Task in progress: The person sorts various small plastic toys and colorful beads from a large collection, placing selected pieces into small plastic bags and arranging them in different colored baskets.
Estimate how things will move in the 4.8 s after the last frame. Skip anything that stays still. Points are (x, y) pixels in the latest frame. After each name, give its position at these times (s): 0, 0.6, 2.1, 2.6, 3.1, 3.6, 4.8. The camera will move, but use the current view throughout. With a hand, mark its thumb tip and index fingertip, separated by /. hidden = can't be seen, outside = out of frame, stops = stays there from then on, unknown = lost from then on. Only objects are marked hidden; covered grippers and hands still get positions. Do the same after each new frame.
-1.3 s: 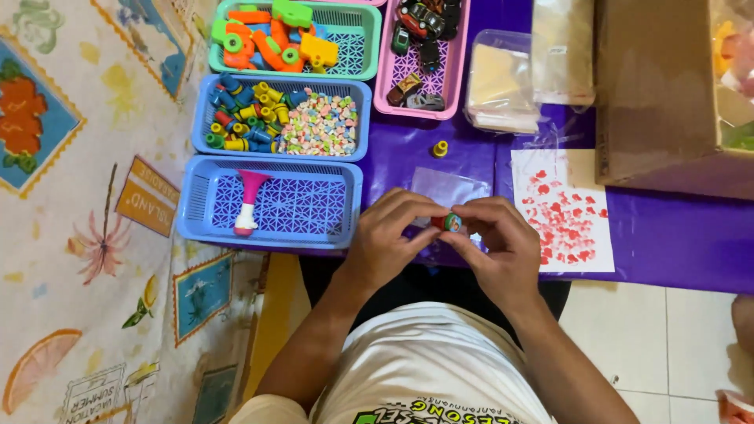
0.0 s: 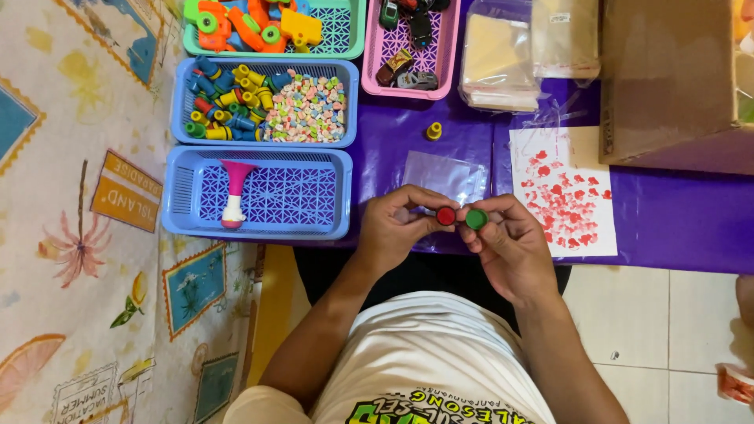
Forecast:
small red toy stamp: (445, 216) (439, 206) (633, 240) (623, 239) (618, 237) (673, 251) (619, 216)
green stamp cap: (475, 219) (471, 217) (456, 226) stops
left hand: (456, 222)/(449, 202) (447, 218)/(436, 193) (573, 254)/(564, 202) (537, 252)/(534, 191) stops
right hand: (484, 224)/(477, 205) (478, 226)/(475, 209) (632, 241)/(645, 225) (620, 244)/(632, 232) (610, 241)/(622, 234) (673, 252)/(666, 234) (620, 218)/(635, 209)

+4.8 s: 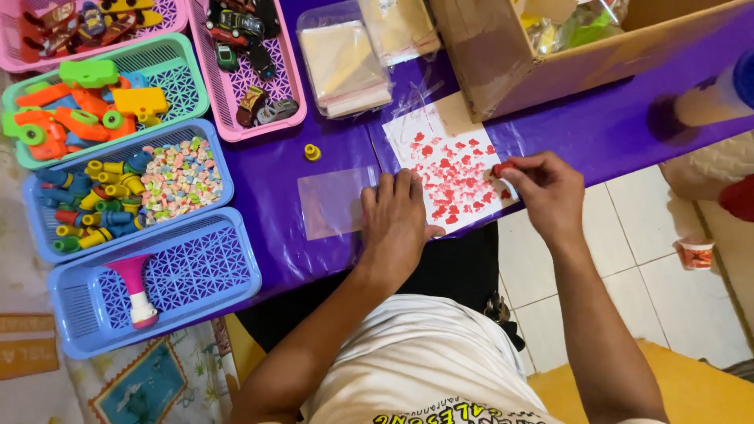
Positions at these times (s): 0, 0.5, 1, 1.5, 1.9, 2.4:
small red toy stamp: (500, 170) (497, 158) (504, 150) (466, 151) (457, 151) (517, 141)
right hand: (501, 171)/(510, 158) (492, 162)/(500, 148) (506, 149)/(512, 143) (463, 156)/(470, 141) (457, 158)/(461, 143) (518, 144)/(505, 131)

